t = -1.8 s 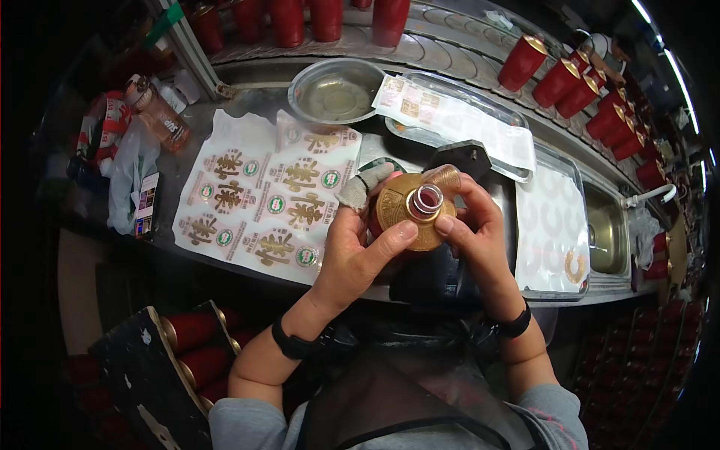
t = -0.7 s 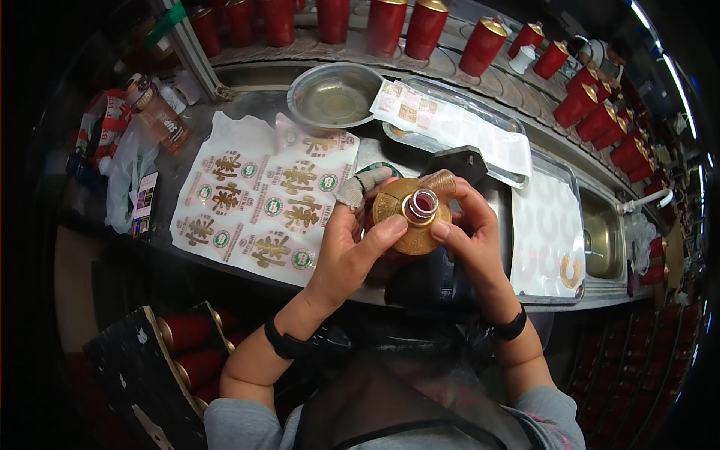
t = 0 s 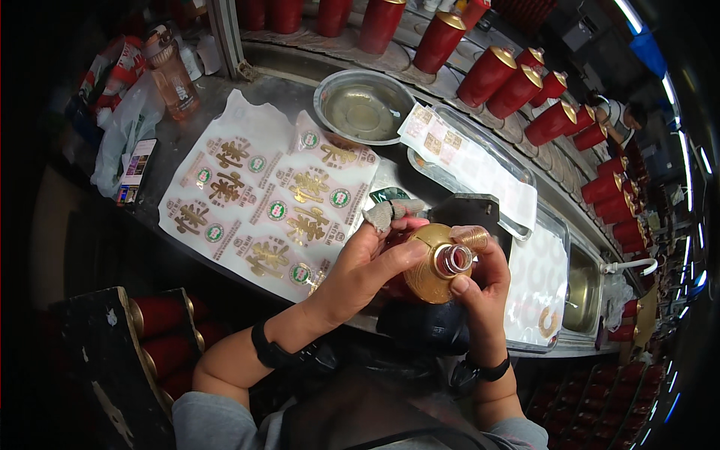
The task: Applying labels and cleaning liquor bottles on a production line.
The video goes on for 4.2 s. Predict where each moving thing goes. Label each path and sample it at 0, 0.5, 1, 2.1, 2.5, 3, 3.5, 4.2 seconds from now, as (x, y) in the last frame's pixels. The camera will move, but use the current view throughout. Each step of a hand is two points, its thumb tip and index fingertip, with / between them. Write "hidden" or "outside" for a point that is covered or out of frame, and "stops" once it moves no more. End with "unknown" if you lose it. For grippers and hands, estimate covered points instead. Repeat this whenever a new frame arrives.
red liquor bottle with gold shoulder: (423, 265) (422, 266) (419, 261) (420, 257) (416, 253) (409, 268) (404, 281) (404, 281)
gold ring-shaped decal: (436, 263) (437, 263) (436, 259) (425, 254) (419, 248) (409, 264) (405, 279) (404, 280)
dark blue squeegee: hidden hidden hidden hidden hidden hidden (437, 333) (450, 316)
left hand: (420, 247)/(418, 211) (423, 242)/(420, 214) (424, 276)/(417, 214) (405, 317)/(386, 240) (419, 291)/(421, 241) (403, 305)/(429, 228) (409, 299)/(419, 233) (399, 302)/(414, 243)
right hand: (449, 279)/(456, 240) (453, 279)/(457, 238) (450, 276)/(457, 237) (440, 262)/(445, 234) (447, 237)/(439, 223) (435, 263)/(435, 242) (421, 281)/(428, 252) (436, 284)/(438, 261)

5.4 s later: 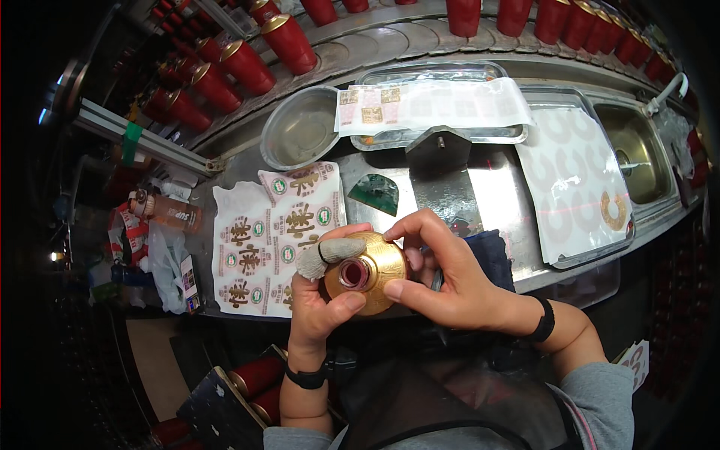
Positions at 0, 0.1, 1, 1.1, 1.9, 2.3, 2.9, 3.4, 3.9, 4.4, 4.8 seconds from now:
red liquor bottle with gold shoulder: (366, 276) (363, 275) (363, 275) (363, 274) (366, 271) (364, 270) (381, 260) (386, 254) (382, 256) (374, 258) (373, 261)
gold ring-shaped decal: (366, 274) (363, 274) (363, 274) (363, 273) (366, 270) (364, 268) (383, 253) (389, 247) (385, 248) (377, 247) (376, 252)
dark blue squeegee: hidden hidden (431, 308) (434, 311) (438, 232) (430, 253) (385, 314) (399, 291) (404, 284) (392, 292) (386, 302)
left hand: (359, 300)/(357, 237) (361, 298)/(359, 238) (358, 299)/(358, 235) (358, 299)/(358, 235) (363, 293)/(359, 226) (366, 295)/(359, 224) (409, 285)/(358, 224) (413, 268)/(358, 233) (409, 286)/(368, 211) (418, 274)/(343, 232) (402, 271)/(339, 228)
right hand: (386, 289)/(389, 241) (382, 280)/(388, 236) (380, 281)/(389, 238) (386, 274)/(391, 239) (421, 235)/(428, 208) (415, 255)/(420, 228) (406, 330)/(388, 329) (397, 315)/(379, 314) (400, 285)/(397, 288) (389, 295)/(380, 295) (377, 304)/(369, 303)

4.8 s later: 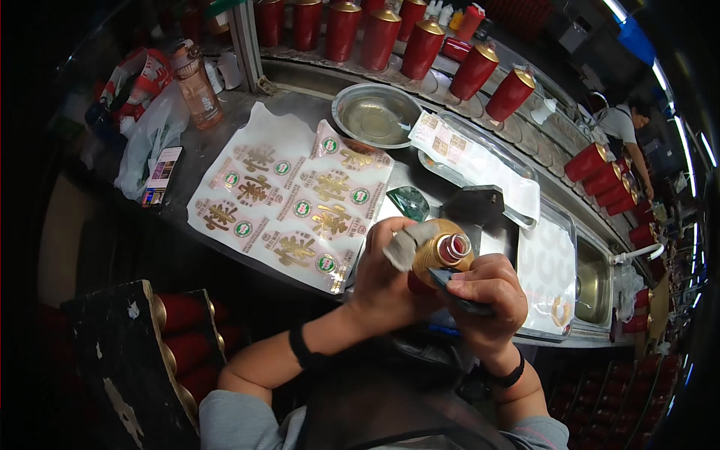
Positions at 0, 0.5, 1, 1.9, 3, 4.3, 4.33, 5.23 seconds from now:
red liquor bottle with gold shoulder: (434, 259) (435, 258) (430, 256) (419, 255) (420, 249) (426, 248) (421, 250) (480, 264)
gold ring-shaped decal: (441, 253) (441, 251) (436, 250) (427, 252) (429, 246) (433, 243) (428, 245) (496, 214)
dark blue squeegee: (459, 291) (456, 289) (454, 287) (468, 285) (476, 221) (439, 288) (435, 298) (515, 289)
left hand: (444, 278)/(430, 220) (447, 290)/(442, 233) (439, 283)/(423, 220) (419, 291)/(417, 225) (414, 300)/(426, 203) (426, 289)/(413, 231) (425, 291)/(411, 233) (496, 253)/(470, 221)
right hand: (437, 292)/(454, 287) (436, 290)/(455, 285) (433, 292)/(450, 281) (448, 290)/(461, 275) (458, 220)/(463, 206) (441, 300)/(446, 295) (441, 306)/(445, 300) (523, 268)/(520, 269)

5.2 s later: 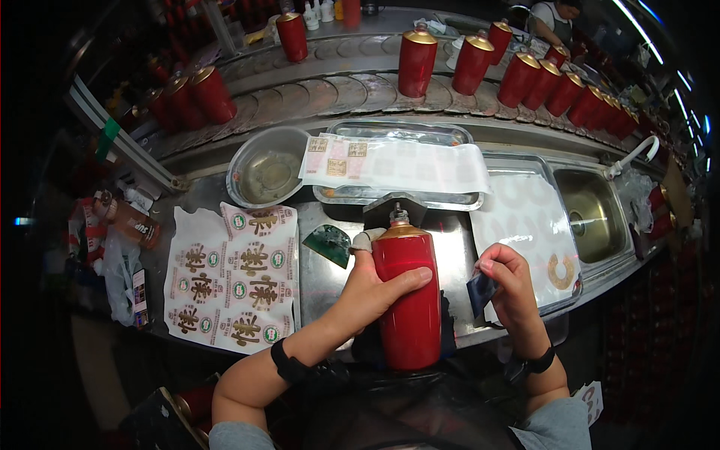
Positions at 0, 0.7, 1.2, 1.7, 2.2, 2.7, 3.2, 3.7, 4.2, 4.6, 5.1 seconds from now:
red liquor bottle with gold shoulder: (407, 295) (406, 285) (409, 279) (408, 282) (406, 281) (409, 281) (408, 278) (409, 278) (409, 271) stops
gold ring-shaped decal: (401, 232) (392, 223) (393, 220) (393, 221) (399, 219) (407, 220) (405, 216) (402, 212) (403, 204) (409, 201) (401, 195)
dark blue squeegee: (481, 290) (466, 320) (469, 321) (466, 324) (461, 323) (455, 322) (448, 322) hidden hidden hidden hidden
label decal with gold character and green seal: (195, 258) (195, 258) (199, 256) (185, 253) (256, 293) (419, 289) (411, 273) (411, 280) (413, 280) (413, 277) (412, 274)
left hand: (428, 271)/(395, 238) (404, 275)/(361, 233) (185, 252)/(163, 236) (178, 236)/(172, 225) (246, 300)/(253, 280) (404, 242)/(406, 204) (384, 225)/(385, 190) (414, 325)/(417, 269) (413, 327)/(417, 271) (412, 329)/(406, 262) (413, 326)/(406, 259)
right hand: (483, 262)/(480, 265) (442, 293)/(456, 264) (445, 288)/(455, 262) (442, 288)/(451, 261) (424, 307)/(437, 259) (444, 304)/(454, 261) (417, 327)/(440, 261) (418, 317)/(418, 252) (417, 317)/(414, 254) (415, 322)/(408, 261) (420, 313)/(413, 253)

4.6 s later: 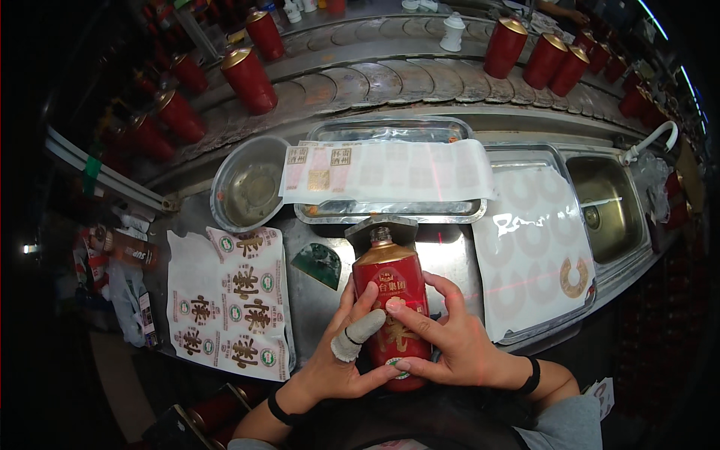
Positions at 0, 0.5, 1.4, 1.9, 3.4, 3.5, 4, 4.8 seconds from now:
gold ring-shaped decal: (385, 253) (373, 251) (356, 260) (357, 263) (369, 284) (372, 280) stops
label decal with gold character and green seal: (397, 324) (388, 322) (374, 329) (372, 330) (374, 361) (378, 357) (375, 354) (378, 349)
right hand: (400, 365)/(391, 308) (406, 357)/(397, 299) (404, 347)/(400, 271) (404, 347)/(397, 275) (418, 359)/(410, 301) (418, 360)/(409, 302) (419, 355)/(410, 299) (418, 352)/(408, 294)

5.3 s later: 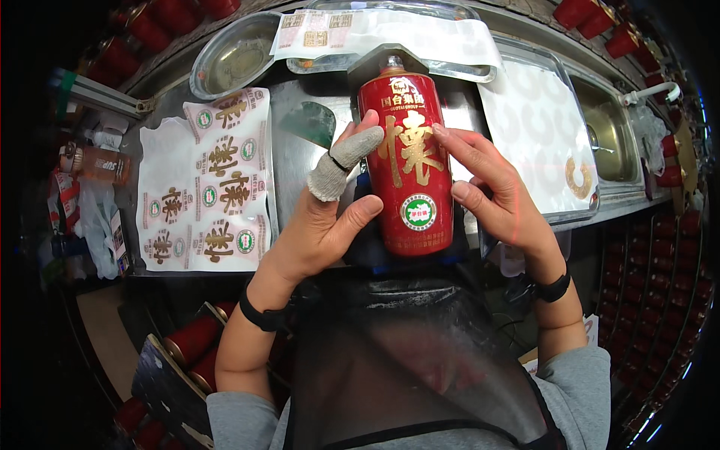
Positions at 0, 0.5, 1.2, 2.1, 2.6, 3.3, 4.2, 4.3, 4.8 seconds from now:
dark blue squeegee: hidden hidden hidden (504, 143) (426, 30) (403, 125) (471, 228) (476, 224) (473, 205)
left hand: (388, 208)/(379, 131) (402, 217)/(397, 141) (403, 226)/(385, 139) (425, 254)/(360, 145) (431, 256)/(362, 151) (418, 246)/(356, 150) (404, 236)/(358, 153) stops
right hand: (452, 191)/(434, 130) (444, 213)/(430, 143) (450, 218)/(440, 138) (511, 128)/(502, 111) (411, 43)/(407, 14) (434, 145)/(425, 131) (463, 218)/(483, 202) (476, 208)/(493, 200) (469, 188)/(487, 176)

